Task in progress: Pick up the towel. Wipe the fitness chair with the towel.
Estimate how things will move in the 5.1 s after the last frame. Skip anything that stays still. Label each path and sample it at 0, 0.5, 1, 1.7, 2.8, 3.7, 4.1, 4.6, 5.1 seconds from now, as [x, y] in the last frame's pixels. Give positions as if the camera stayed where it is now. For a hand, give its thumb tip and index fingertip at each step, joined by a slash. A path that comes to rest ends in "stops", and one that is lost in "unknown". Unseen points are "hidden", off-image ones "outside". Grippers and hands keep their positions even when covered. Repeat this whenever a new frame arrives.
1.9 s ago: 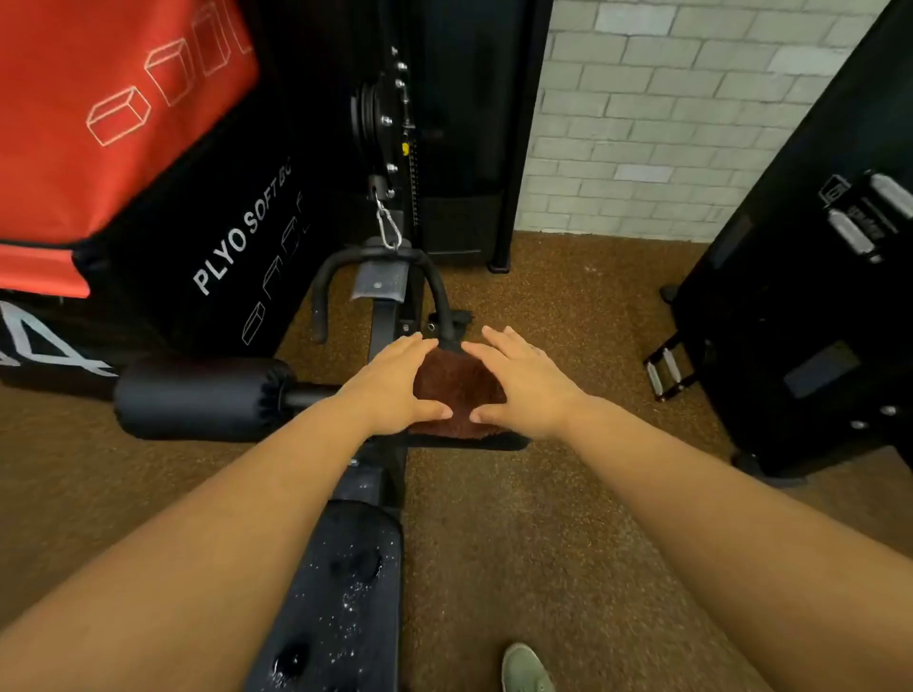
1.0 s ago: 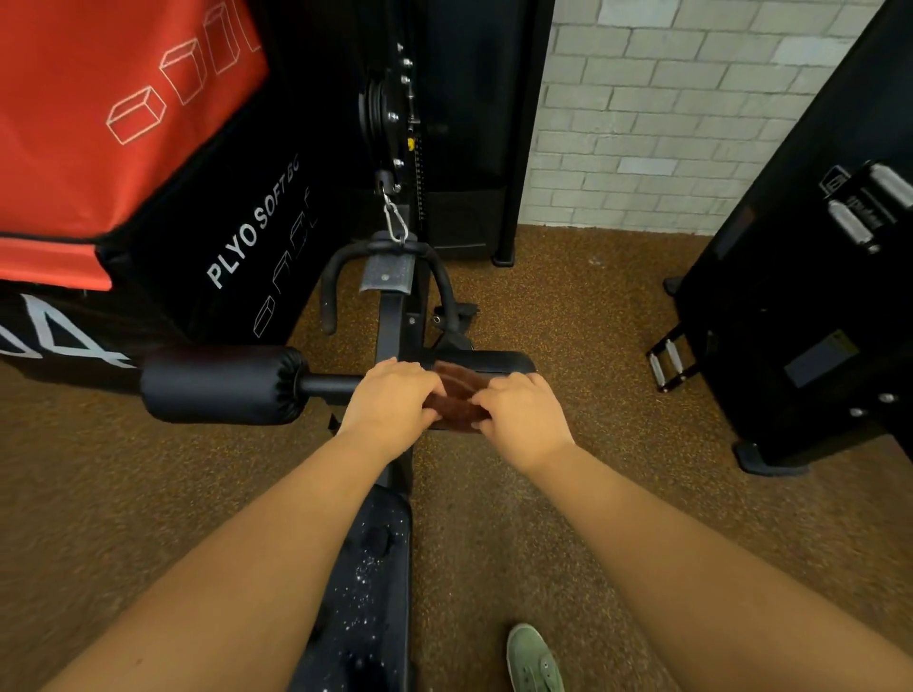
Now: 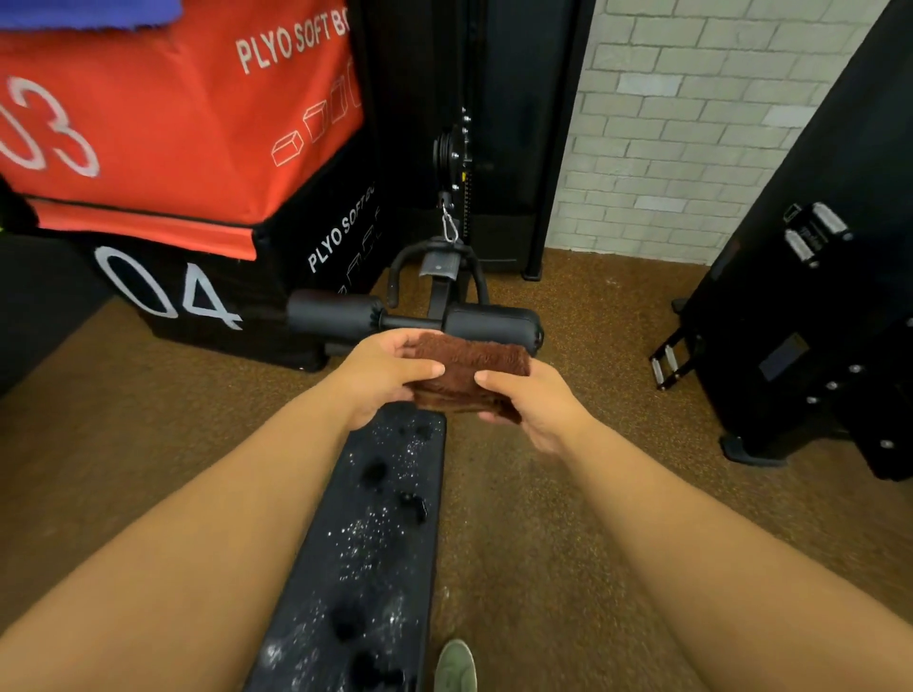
brown towel: [468, 372] [454, 436] [405, 585] outside outside outside outside outside outside
left hand: [442, 372]/[448, 341] [435, 459]/[428, 422] [320, 609]/[327, 575] outside outside outside outside outside outside
right hand: [474, 375]/[479, 358] [475, 444]/[437, 453] [402, 579]/[415, 556] outside outside outside outside outside outside

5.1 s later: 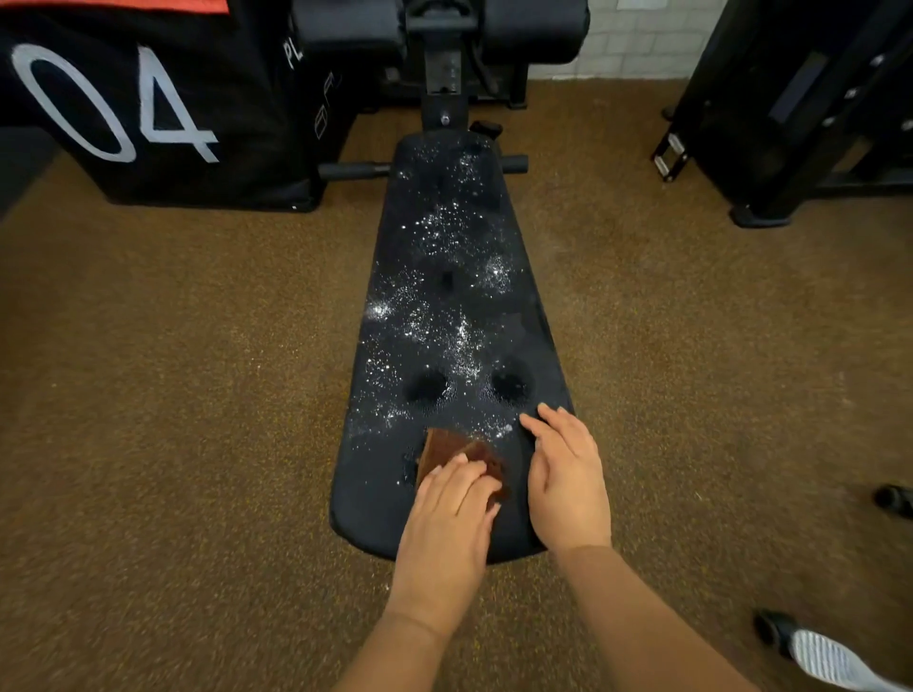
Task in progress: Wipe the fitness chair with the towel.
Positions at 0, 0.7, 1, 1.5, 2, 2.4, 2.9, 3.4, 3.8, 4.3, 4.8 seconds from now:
brown towel: [456, 464] [383, 449] [380, 461] [365, 456] [370, 458] [396, 469] [443, 460] [444, 465] [452, 438] [456, 442] [465, 447]
left hand: [494, 508]/[500, 490] [384, 486]/[402, 463] [385, 510]/[406, 479] [370, 496]/[387, 459] [382, 485]/[388, 448] [420, 494]/[425, 460] [481, 462]/[478, 425] [384, 444]/[361, 406] [387, 453]/[358, 416] stops
right hand: [544, 443]/[528, 419] [542, 444]/[523, 425] [543, 445]/[520, 428] [541, 444]/[520, 428] [543, 445]/[519, 427] [543, 446]/[519, 429] [539, 438]/[527, 419] [448, 504]/[441, 475] [452, 464]/[450, 446] [458, 471]/[452, 456] [468, 473]/[463, 461]

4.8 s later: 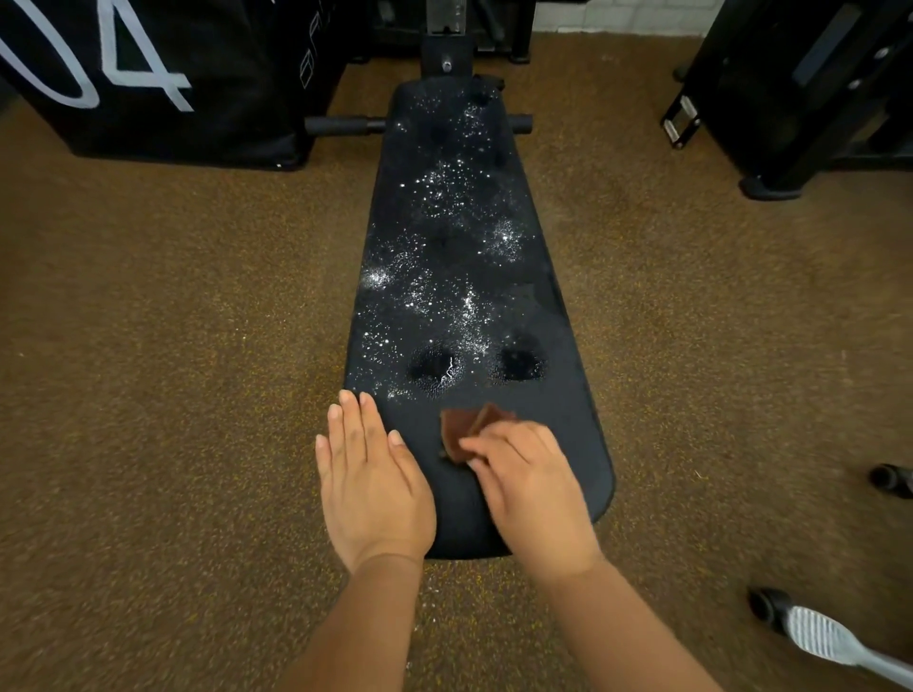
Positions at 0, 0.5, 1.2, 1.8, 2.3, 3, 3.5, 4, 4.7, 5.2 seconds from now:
brown towel: [475, 432] [505, 447] [456, 415] [396, 420] [381, 400] [381, 323] [395, 302] [417, 335] [452, 360] [533, 334]
left hand: [388, 437]/[358, 398] [389, 435]/[357, 397] [394, 429]/[366, 390] [397, 456]/[405, 427] [374, 446]/[386, 400] [373, 357]/[380, 317] [385, 331]/[393, 293] [413, 367]/[421, 331] [397, 362]/[378, 326] [408, 363]/[398, 325]
right hand: [478, 461]/[472, 446] [516, 473]/[505, 459] [529, 389]/[520, 356] [525, 404]/[508, 380] [492, 406]/[485, 377] [485, 403]/[484, 377] [486, 402]/[482, 374] [493, 399]/[484, 373] [450, 414]/[474, 348] [537, 360]/[533, 337]

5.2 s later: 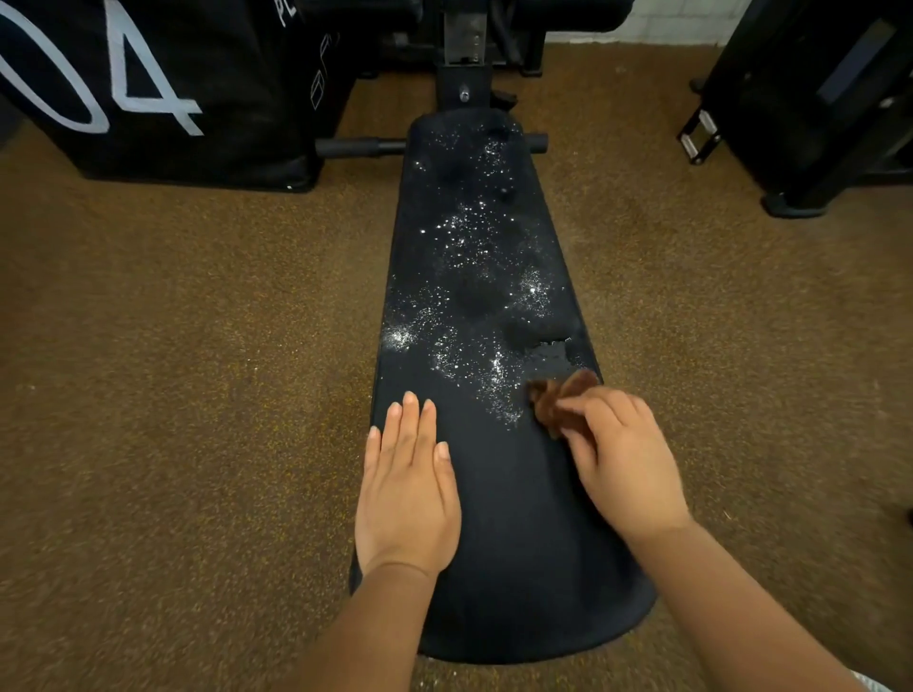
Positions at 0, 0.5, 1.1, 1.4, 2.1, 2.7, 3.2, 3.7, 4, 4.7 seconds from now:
brown towel: [566, 404] [560, 403] [497, 396] [618, 415] [490, 410] [501, 430] [489, 362] [473, 354] [478, 392] [494, 335]
left hand: [437, 446]/[424, 397] [437, 446]/[424, 397] [435, 445]/[422, 399] [434, 444]/[423, 397] [433, 447]/[421, 404] [467, 438]/[436, 392] [473, 384]/[487, 369] [450, 378]/[465, 357] [452, 414]/[474, 399] [466, 362]/[485, 338]
right hand: [572, 432]/[567, 407] [558, 434]/[551, 411] [482, 429]/[480, 418] [622, 434]/[613, 419] [462, 434]/[467, 412] [588, 415]/[588, 391] [584, 415]/[579, 389] [567, 427]/[555, 394] stops

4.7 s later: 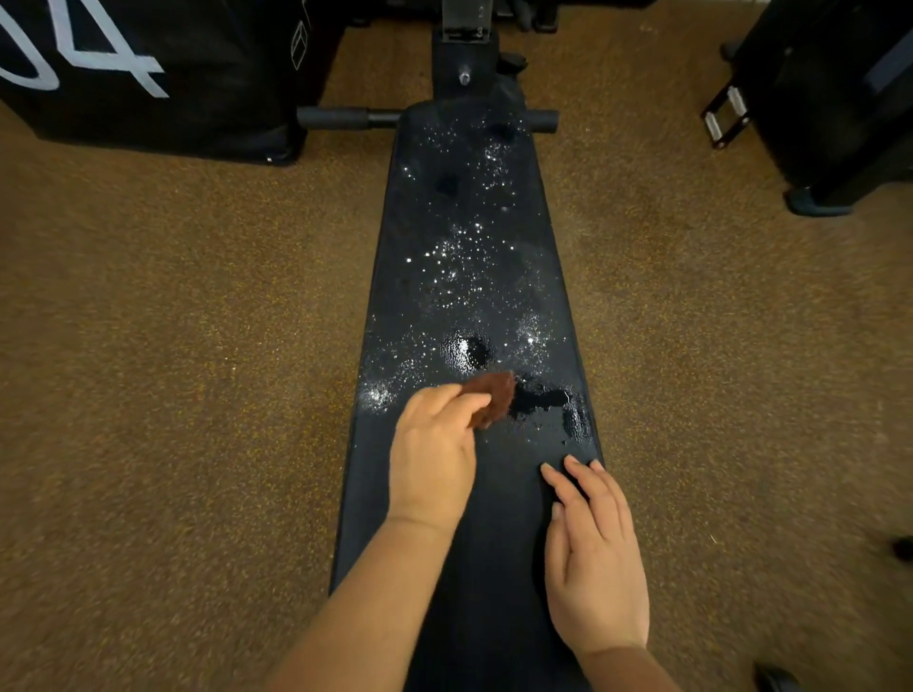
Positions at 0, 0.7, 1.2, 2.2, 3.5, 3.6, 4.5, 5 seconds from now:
brown towel: [484, 399] [466, 491] [397, 471] [405, 411] [544, 434] [544, 434] [571, 407] [551, 354]
left hand: [452, 431]/[474, 403] [436, 524]/[463, 503] [379, 522]/[393, 481] [394, 462]/[407, 422] [456, 426]/[436, 376] stops
right hand: [561, 508]/[549, 466] [564, 505]/[555, 467] [562, 507]/[554, 467] [559, 503]/[549, 467] [599, 497]/[595, 454] [582, 461]/[591, 421] [576, 431]/[570, 403] [560, 382]/[548, 355]

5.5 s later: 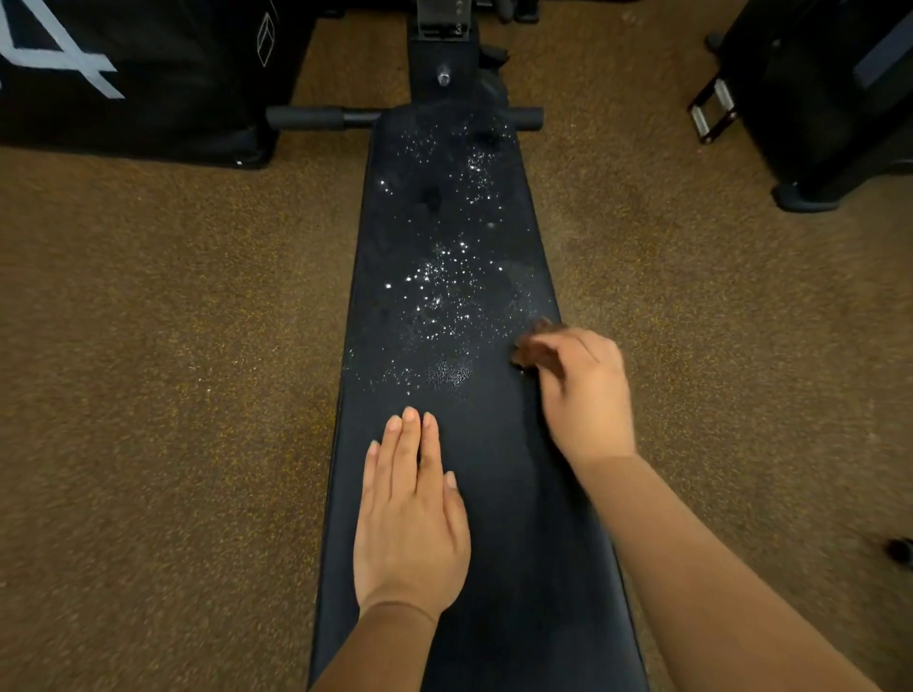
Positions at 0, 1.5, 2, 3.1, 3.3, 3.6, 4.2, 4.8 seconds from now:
brown towel: [539, 347] [450, 366] [418, 399] [402, 330] [406, 267] [433, 325] [447, 277] [503, 309]
left hand: [444, 477]/[425, 422] [445, 452]/[423, 390] [406, 445]/[423, 402] [373, 365]/[395, 322] [389, 296]/[403, 262] [398, 337]/[424, 321] [416, 303]/[436, 276] [475, 331]/[498, 310]
right hand: [549, 374]/[536, 349] [522, 376]/[508, 340] [517, 392]/[506, 358] stops

